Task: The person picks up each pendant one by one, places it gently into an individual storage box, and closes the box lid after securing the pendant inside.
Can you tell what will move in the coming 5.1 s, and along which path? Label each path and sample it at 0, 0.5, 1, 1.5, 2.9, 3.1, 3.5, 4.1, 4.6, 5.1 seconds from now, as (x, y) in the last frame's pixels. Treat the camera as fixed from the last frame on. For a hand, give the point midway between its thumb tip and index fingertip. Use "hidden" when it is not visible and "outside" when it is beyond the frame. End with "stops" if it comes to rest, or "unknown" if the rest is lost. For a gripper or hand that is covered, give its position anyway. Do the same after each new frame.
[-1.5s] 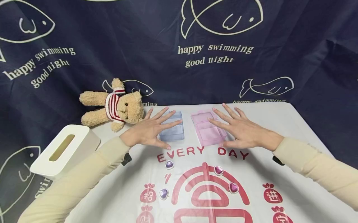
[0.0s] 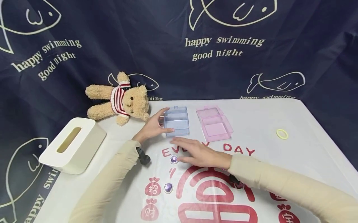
purple heart pendant: (174, 159) (175, 160) (175, 159) (173, 142) (171, 121) (170, 122) stops
right hand: (177, 152) (175, 165) (175, 164) (173, 144) (172, 126) (173, 127) (175, 122) (169, 159) (167, 185) (170, 189)

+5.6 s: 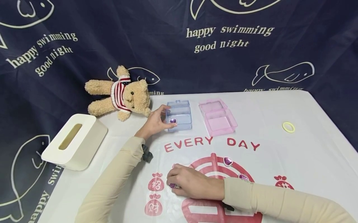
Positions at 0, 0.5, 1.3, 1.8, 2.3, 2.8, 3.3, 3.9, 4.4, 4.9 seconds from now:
purple heart pendant: (173, 185) (173, 165) (179, 110) (180, 116) (180, 118) (181, 117) (182, 121) stops
left hand: (177, 116) (176, 116) (176, 116) (177, 116) (177, 117) (177, 116) (192, 112) (218, 120) stops
right hand: (173, 188) (172, 169) (180, 113) (182, 119) (185, 121) (184, 120) (211, 114) (229, 157) (231, 164) (231, 164)

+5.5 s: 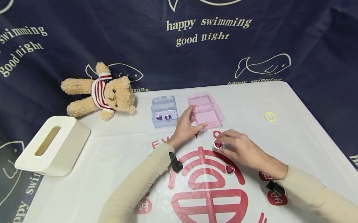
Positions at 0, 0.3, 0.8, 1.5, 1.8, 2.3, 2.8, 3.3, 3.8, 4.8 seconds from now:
pink heart pendant: (218, 144) (220, 131) (215, 117) (202, 114) (200, 116) stops
right hand: (221, 148) (223, 133) (219, 119) (206, 115) (205, 117) (203, 120) (205, 116) (223, 123) (230, 153) (230, 173)

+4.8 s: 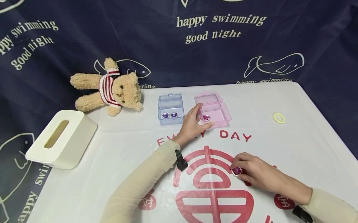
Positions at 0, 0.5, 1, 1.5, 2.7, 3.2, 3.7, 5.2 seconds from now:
pink heart pendant: (237, 171) (235, 161) (227, 137) (224, 115) (215, 116) stops
right hand: (237, 175) (236, 166) (230, 140) (226, 116) (220, 117) (220, 110) (223, 92) (225, 111)

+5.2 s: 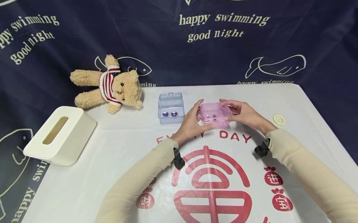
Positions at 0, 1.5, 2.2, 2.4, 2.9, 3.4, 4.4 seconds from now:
left hand: (212, 113) (168, 102) (167, 107) (168, 107) (168, 107) (168, 107) (167, 101)
right hand: (226, 111) (197, 87) (184, 89) (184, 85) (181, 85) (181, 107) (186, 100)

